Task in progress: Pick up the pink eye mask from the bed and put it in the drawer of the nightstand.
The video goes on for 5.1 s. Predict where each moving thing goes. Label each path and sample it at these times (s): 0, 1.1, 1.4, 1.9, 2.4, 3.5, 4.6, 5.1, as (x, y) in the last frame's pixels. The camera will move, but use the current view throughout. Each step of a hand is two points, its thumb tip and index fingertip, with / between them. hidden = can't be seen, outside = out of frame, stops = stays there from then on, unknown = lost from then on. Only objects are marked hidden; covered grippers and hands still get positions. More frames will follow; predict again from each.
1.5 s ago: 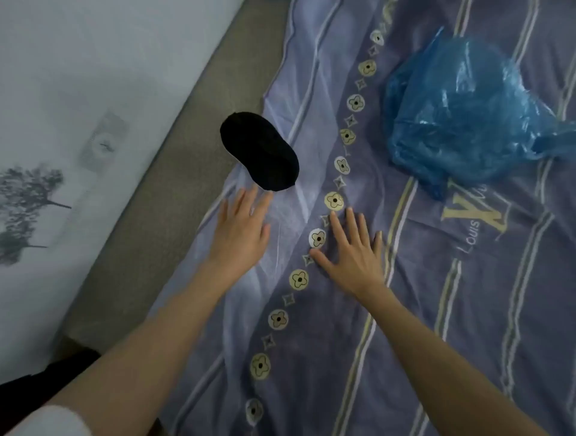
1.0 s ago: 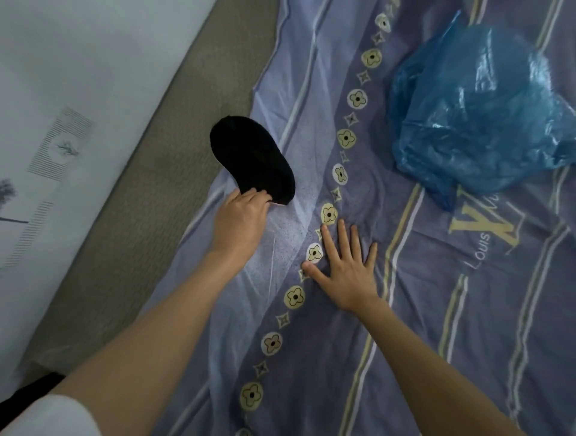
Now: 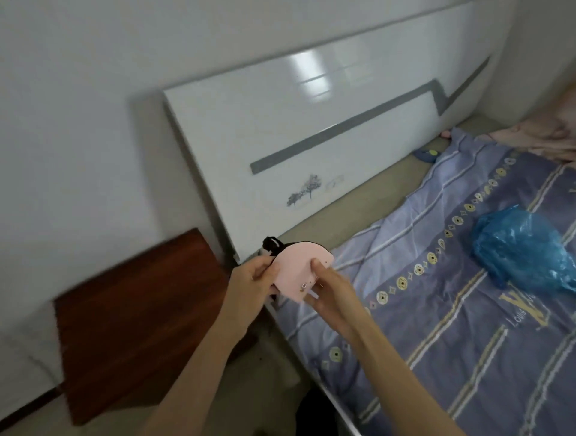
pink eye mask with black lining: (300, 269) outside outside outside outside outside (240, 374) (249, 408)
wooden nightstand drawer: hidden outside outside outside outside outside (178, 368) (191, 392)
left hand: (278, 265)/(285, 261) outside outside outside outside outside (135, 412)/(108, 411) outside
right hand: (311, 262)/(298, 259) (212, 391)/(199, 393) outside outside outside (147, 429)/(147, 432) (238, 354)/(244, 320) (248, 387)/(251, 371)

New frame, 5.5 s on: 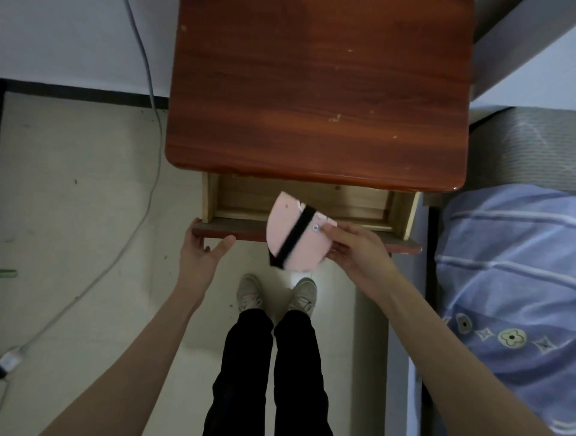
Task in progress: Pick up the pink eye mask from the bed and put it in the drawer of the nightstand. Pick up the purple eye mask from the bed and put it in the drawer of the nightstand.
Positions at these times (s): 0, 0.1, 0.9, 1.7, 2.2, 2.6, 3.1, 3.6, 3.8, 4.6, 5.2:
pink eye mask with black lining: (298, 234) (276, 212) (256, 196) stops
left hand: (233, 237)/(204, 217) (233, 237)/(204, 217) (213, 246)/(189, 218) unknown
right hand: (322, 231)/(318, 228) (299, 216)/(300, 215) (283, 239)/(293, 214) unknown

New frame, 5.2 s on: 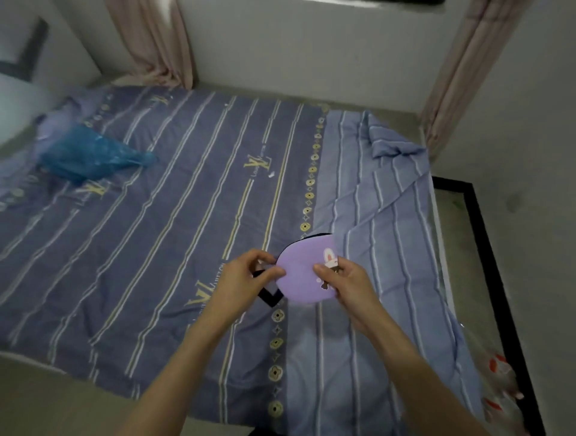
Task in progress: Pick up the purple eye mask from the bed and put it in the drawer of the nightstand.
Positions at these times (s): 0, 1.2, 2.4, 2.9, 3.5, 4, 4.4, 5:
purple eye mask with black lining: (306, 270) outside outside outside outside outside outside outside
right hand: (313, 266)/(314, 268) outside outside outside outside outside outside outside

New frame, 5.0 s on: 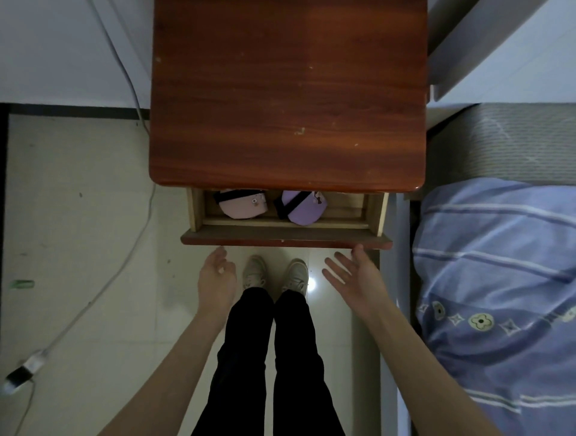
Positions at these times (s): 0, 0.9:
wooden nightstand drawer: (286, 228) (286, 193)
left hand: (229, 263)/(224, 247) (228, 200)/(231, 185)
right hand: (353, 244)/(341, 247) (401, 192)/(352, 193)

